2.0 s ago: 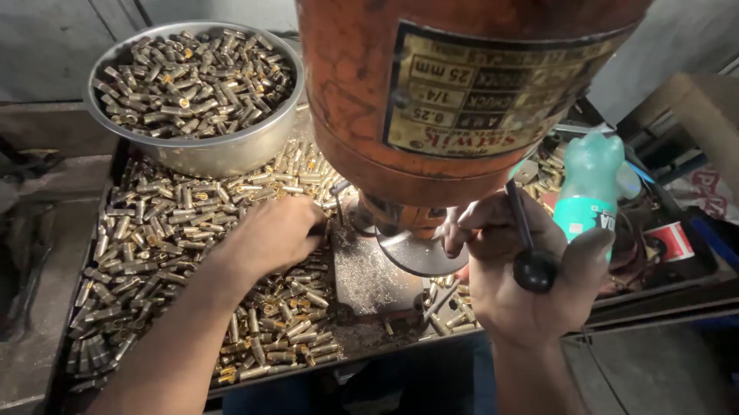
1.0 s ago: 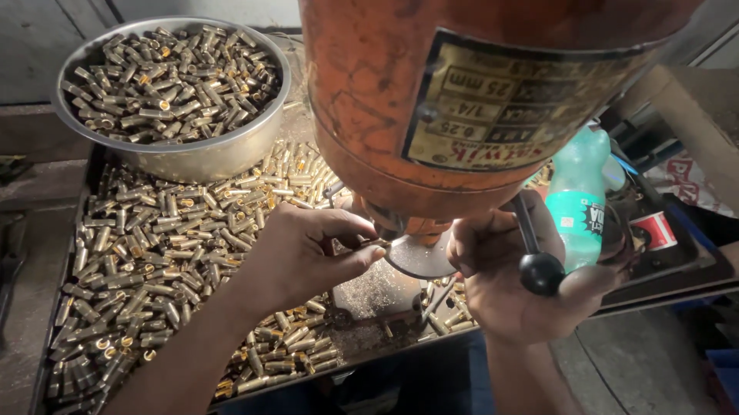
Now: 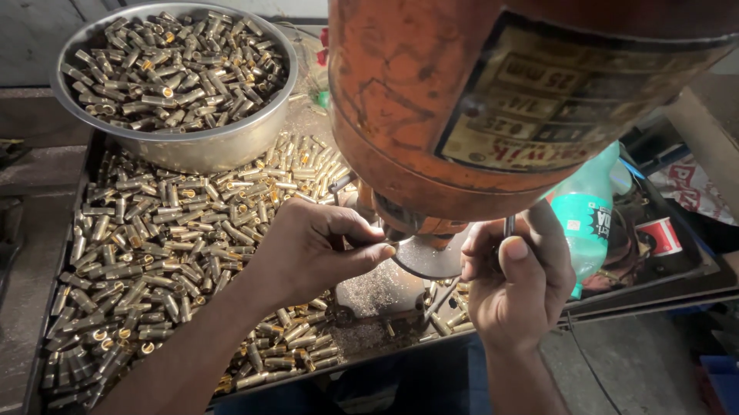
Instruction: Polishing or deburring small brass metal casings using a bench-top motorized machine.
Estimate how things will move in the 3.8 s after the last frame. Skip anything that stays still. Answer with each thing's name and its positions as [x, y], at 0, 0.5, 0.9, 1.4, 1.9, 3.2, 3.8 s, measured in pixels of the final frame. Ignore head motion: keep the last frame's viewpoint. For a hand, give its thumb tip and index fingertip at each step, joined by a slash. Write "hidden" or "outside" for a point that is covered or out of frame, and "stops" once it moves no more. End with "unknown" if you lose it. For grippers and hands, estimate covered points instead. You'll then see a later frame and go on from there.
feed lever with black ball knob: [506, 252] [545, 276] [557, 278] [551, 278] [553, 279] [540, 276] [498, 259]
small brass casing: hidden hidden hidden hidden [349, 231] [389, 243] [386, 245]
left hand: [386, 257]/[384, 244] [384, 258]/[383, 245] [324, 196]/[328, 192] [289, 228]/[296, 216] [340, 236]/[343, 226] [386, 258]/[385, 248] [387, 260]/[381, 250]
right hand: [522, 243]/[518, 190] [573, 292]/[496, 214] [606, 322]/[492, 227] [602, 316]/[486, 225] [611, 328]/[484, 226] [577, 281]/[495, 217] [521, 253]/[494, 209]

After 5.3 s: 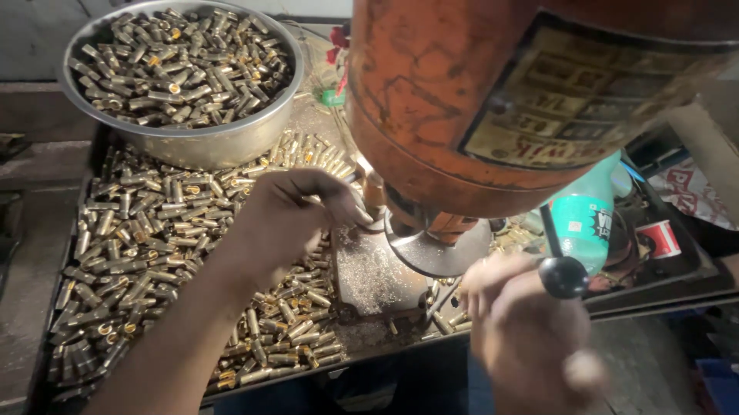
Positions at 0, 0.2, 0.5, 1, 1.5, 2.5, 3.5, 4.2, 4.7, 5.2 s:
feed lever with black ball knob: [563, 277] [563, 277] [563, 277] [563, 277] [563, 277] [529, 263] [571, 271] hidden hidden [565, 285]
small brass casing: hidden hidden hidden [321, 199] [376, 233] [395, 237] [175, 282] hidden hidden hidden
left hand: [359, 219]/[360, 212] [285, 139]/[291, 164] [302, 200]/[296, 184] [314, 204]/[306, 185] [364, 245]/[372, 231] [393, 250]/[391, 244] [129, 312]/[136, 277] unknown
right hand: [601, 355]/[508, 307] [616, 408]/[530, 394] unknown

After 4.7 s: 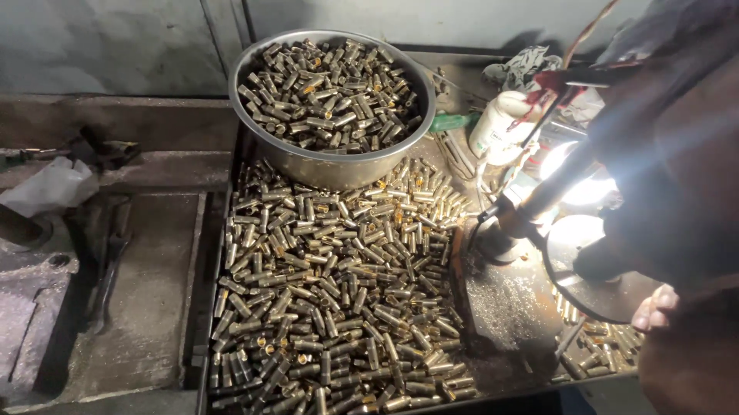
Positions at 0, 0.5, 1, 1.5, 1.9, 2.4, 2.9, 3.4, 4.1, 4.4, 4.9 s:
feed lever with black ball knob: hidden outside outside outside outside [732, 338] [693, 318] [730, 343] outside outside outside
small brass casing: hidden hidden hidden [509, 285] [540, 279] [556, 286] [554, 287] [553, 287] [511, 279] hidden hidden
right hand: outside/[707, 311] outside/[667, 297] outside/[648, 292] outside/[648, 285] outside/[649, 274] outside/[670, 265] [716, 319]/[672, 273] outside/[649, 278] outside/[639, 286] outside/[637, 289] outside/[652, 285]

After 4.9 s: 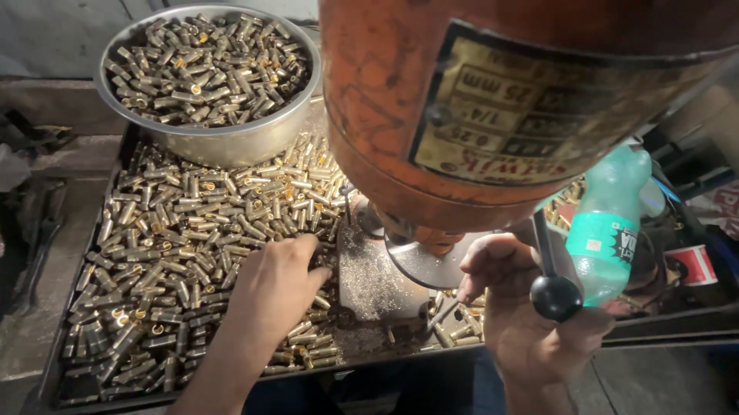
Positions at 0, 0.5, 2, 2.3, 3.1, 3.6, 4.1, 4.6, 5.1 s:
feed lever with black ball knob: [555, 297] [553, 295] [582, 293] [564, 290] [524, 270] [502, 255] [541, 300] stops
left hand: [328, 269]/[311, 263] [326, 265]/[328, 249] [334, 219]/[316, 197] [335, 217]/[321, 196] [381, 253]/[369, 249] [380, 253]/[368, 251] [363, 255]/[359, 234] [311, 234]/[308, 220] [336, 237]/[334, 223]
right hand: [617, 325]/[502, 239] [613, 323]/[495, 241] [596, 336]/[617, 255] [652, 262]/[518, 226] [536, 292]/[486, 196] [475, 272]/[473, 218] [623, 313]/[457, 235] [607, 302]/[466, 226] [624, 312]/[458, 238]

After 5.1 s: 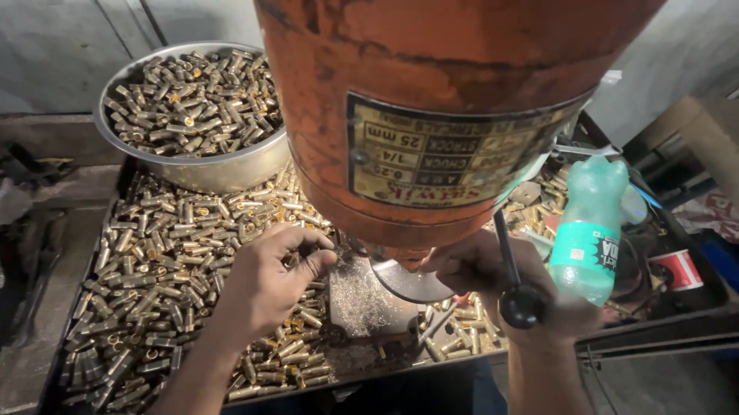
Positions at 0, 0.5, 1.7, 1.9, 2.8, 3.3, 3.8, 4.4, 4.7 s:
feed lever with black ball knob: [522, 307] [520, 306] [524, 303] [523, 302] [521, 300] [510, 299] [486, 269] [522, 301] [525, 297]
small brass casing: [338, 254] [373, 262] [326, 236] hidden hidden hidden hidden hidden hidden
left hand: [331, 258]/[329, 245] [368, 272]/[361, 255] [304, 245]/[305, 241] [286, 233]/[287, 230] [358, 274]/[360, 259] [374, 271]/[367, 258] [374, 273]/[370, 260] [349, 269]/[347, 252] [294, 267]/[300, 259]
right hand: [595, 316]/[446, 253] [601, 327]/[444, 250] [584, 316]/[454, 236] [578, 310]/[459, 232] [574, 310]/[458, 224] [535, 302]/[454, 221] [482, 286]/[456, 227] [575, 309]/[462, 223] [580, 305]/[467, 217]

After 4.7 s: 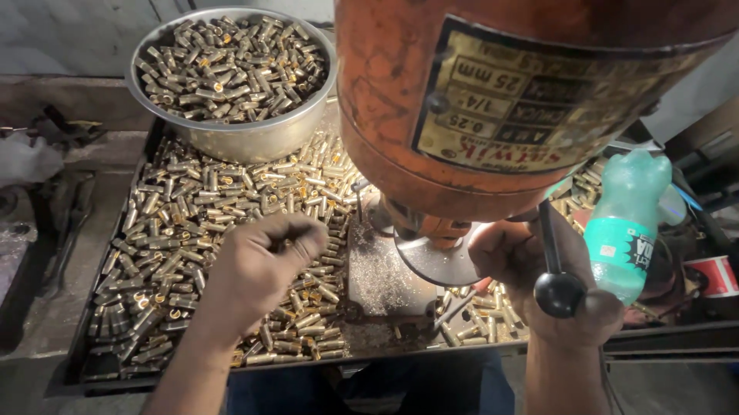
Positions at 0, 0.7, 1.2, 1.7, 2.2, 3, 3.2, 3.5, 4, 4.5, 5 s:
feed lever with black ball knob: [559, 294] [555, 295] [533, 289] [511, 253] [555, 295] [551, 298] [554, 297] [553, 295] [516, 269] [514, 255] [554, 295]
small brass casing: hidden [379, 243] [397, 243] [400, 246] [358, 228] hidden hidden hidden hidden hidden hidden
small brass casing: hidden hidden hidden hidden hidden hidden [347, 252] [388, 240] [397, 244] [398, 246] hidden
left hand: [314, 245]/[320, 237] [373, 254]/[372, 242] [395, 254]/[387, 237] [396, 255]/[390, 239] [334, 228]/[337, 222] [308, 244]/[302, 237] [338, 248]/[343, 236] [383, 253]/[382, 234] [395, 254]/[388, 237] [396, 256]/[389, 238] [294, 204]/[296, 208]
right hand: [626, 307]/[499, 207] [613, 311]/[487, 224] [562, 292]/[496, 211] [510, 271]/[485, 219] [610, 298]/[503, 211] [591, 299]/[500, 220] [596, 299]/[504, 224] [622, 314]/[499, 225] [521, 280]/[483, 225] [510, 274]/[486, 221] [599, 297]/[495, 209]

